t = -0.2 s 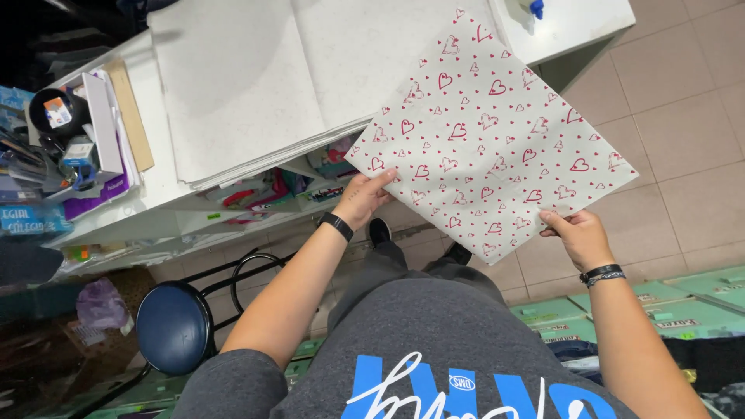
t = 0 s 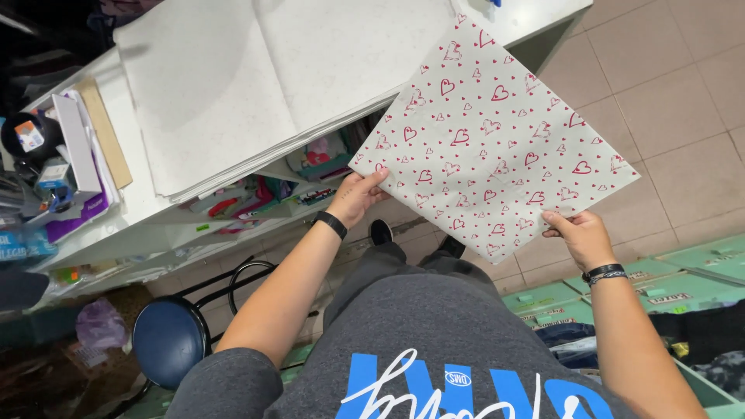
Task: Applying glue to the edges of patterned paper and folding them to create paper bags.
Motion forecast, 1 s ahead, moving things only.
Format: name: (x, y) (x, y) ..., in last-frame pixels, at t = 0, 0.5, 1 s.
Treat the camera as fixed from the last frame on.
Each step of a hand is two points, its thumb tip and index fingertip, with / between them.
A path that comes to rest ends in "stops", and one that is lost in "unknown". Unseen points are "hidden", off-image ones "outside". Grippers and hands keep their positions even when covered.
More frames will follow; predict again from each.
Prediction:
white paper with red hearts: (487, 144) (533, 188) (481, 124)
left hand: (390, 168)/(388, 168) (442, 188)/(433, 189) (367, 181)/(375, 179)
right hand: (549, 218)/(550, 212) (577, 262)/(580, 258) (561, 196)/(570, 201)

